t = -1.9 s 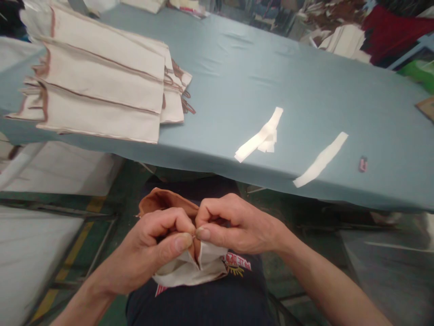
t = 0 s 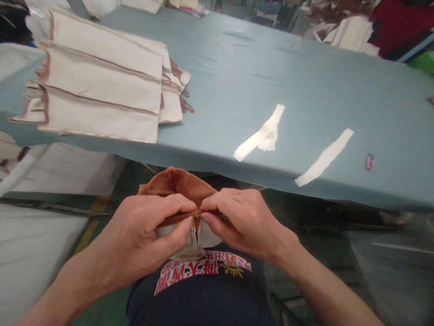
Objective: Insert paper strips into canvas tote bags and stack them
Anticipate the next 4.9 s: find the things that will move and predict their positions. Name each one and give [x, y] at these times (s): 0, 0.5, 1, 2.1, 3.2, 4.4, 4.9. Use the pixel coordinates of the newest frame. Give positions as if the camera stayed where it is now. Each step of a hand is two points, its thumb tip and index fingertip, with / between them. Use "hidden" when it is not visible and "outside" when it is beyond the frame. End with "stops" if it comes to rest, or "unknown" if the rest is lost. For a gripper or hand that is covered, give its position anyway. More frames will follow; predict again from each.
cream canvas bag with brown lining: [184, 222] [179, 212] [174, 210] [186, 207] [204, 198] [196, 205] [187, 200]
left hand: [185, 216]/[196, 221] [180, 221]/[183, 239] [181, 230]/[186, 243] [199, 222]/[200, 237] [240, 220]/[239, 231] [188, 192]/[186, 210] [181, 182]/[185, 202]
right hand: [202, 210]/[202, 215] [199, 216]/[202, 222] [200, 216]/[206, 229] [212, 224]/[210, 226] [247, 206]/[243, 222] [187, 182]/[211, 195] [187, 193]/[195, 192]

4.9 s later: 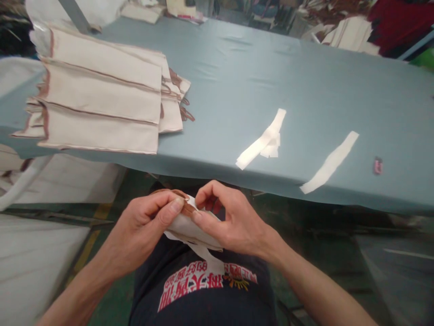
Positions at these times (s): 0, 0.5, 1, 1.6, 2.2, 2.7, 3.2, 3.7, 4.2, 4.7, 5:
cream canvas bag with brown lining: [190, 226] [180, 224] [197, 220] [213, 213] stops
white paper strip: [264, 141] [264, 141] [264, 141] [264, 138] [265, 137] [263, 137] [279, 127] [290, 121] [292, 101] [231, 170] [199, 193]
left hand: [183, 201]/[188, 221] [201, 203]/[198, 213] [226, 179]/[223, 188] [235, 165]/[233, 160] [234, 170]/[235, 165] [241, 163]/[244, 153] [242, 165]/[241, 158] [244, 162]/[244, 158] [248, 157]/[245, 152] [206, 164]/[201, 152] [194, 195]/[181, 164]
right hand: [189, 212]/[198, 209] [196, 213]/[203, 209] [241, 167]/[247, 162] [249, 157]/[245, 164] [266, 144]/[263, 154] [290, 107]/[288, 116] unknown

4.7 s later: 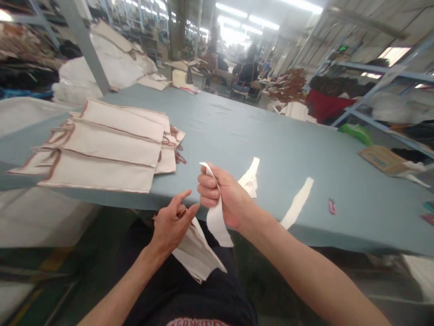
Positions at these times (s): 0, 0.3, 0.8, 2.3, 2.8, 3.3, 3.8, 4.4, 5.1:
cream canvas bag with brown lining: [193, 249] [193, 249] [184, 290] [186, 321] [192, 320] [191, 322] [185, 305] [158, 312] [168, 299]
white paper strip: [216, 213] [186, 237] [181, 261] [198, 256] [189, 265] [184, 265] [189, 261] [180, 291] [194, 284]
left hand: [196, 206]/[192, 195] [184, 237]/[175, 207] [163, 235]/[167, 252] [190, 274]/[184, 283] [192, 272]/[181, 286] [178, 259]/[171, 291] [159, 252]/[163, 275] [134, 314]/outside [168, 280]/[166, 306]
right hand: [200, 161]/[209, 172] [182, 179]/[185, 188] [192, 232]/[196, 241] [193, 239]/[198, 253] [184, 251]/[184, 262] [176, 250]/[194, 274] [183, 249]/[194, 268] [179, 283]/[185, 301] [185, 289]/[204, 300]

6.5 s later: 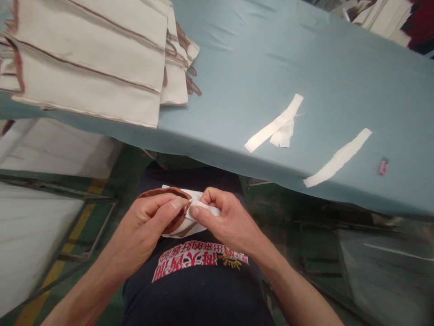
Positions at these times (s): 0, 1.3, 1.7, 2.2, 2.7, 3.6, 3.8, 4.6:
cream canvas bag with brown lining: [180, 213] [176, 215] [173, 220] [166, 207] [181, 214] [180, 214] [182, 214] [179, 220]
white paper strip: [202, 210] [193, 230] [188, 225] [193, 233] [204, 259] [211, 252] stops
left hand: [186, 203]/[186, 223] [181, 210]/[190, 212] [180, 206]/[188, 207] [179, 209]/[187, 211] [176, 223]/[180, 220] [182, 224]/[185, 234] [180, 221]/[173, 240] [176, 221]/[172, 234]
right hand: [189, 209]/[203, 217] [181, 206]/[190, 215] [186, 201]/[189, 212] [193, 203]/[188, 185] [186, 220]/[197, 225] [183, 231]/[194, 226] [183, 234]/[197, 227] [179, 236]/[191, 226]

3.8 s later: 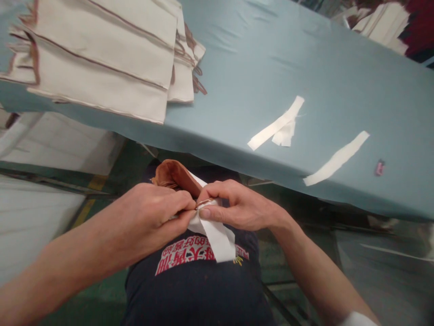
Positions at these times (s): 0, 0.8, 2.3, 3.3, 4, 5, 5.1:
white paper strip: [219, 239] [220, 238] [205, 246] [210, 249] [216, 253] [213, 265] [212, 265]
left hand: [189, 210]/[181, 228] [184, 211]/[180, 223] [181, 205]/[179, 221] [185, 212]/[194, 216] [186, 214]/[199, 218] [192, 220]/[183, 235] [193, 223]/[178, 241]
right hand: [192, 221]/[203, 217] [189, 222]/[198, 216] [199, 209]/[204, 214] [204, 215]/[208, 218] [195, 219]/[204, 216] [212, 223]/[206, 228] [213, 224]/[209, 234]

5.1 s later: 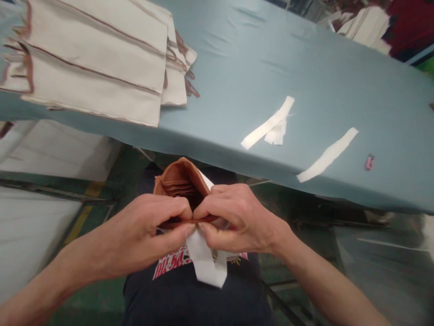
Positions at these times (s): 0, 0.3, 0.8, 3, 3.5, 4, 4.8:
cream canvas bag with brown lining: [189, 204] [188, 217] [182, 214] outside outside stops
cream canvas bag with brown lining: [95, 87] [95, 87] [95, 87] [95, 87] [95, 87] [90, 96] [253, 103]
left hand: [187, 221]/[173, 239] [188, 224]/[167, 236] [188, 219]/[165, 231] unknown
right hand: [206, 221]/[202, 231] [205, 204]/[220, 219] [202, 210]/[210, 217] unknown

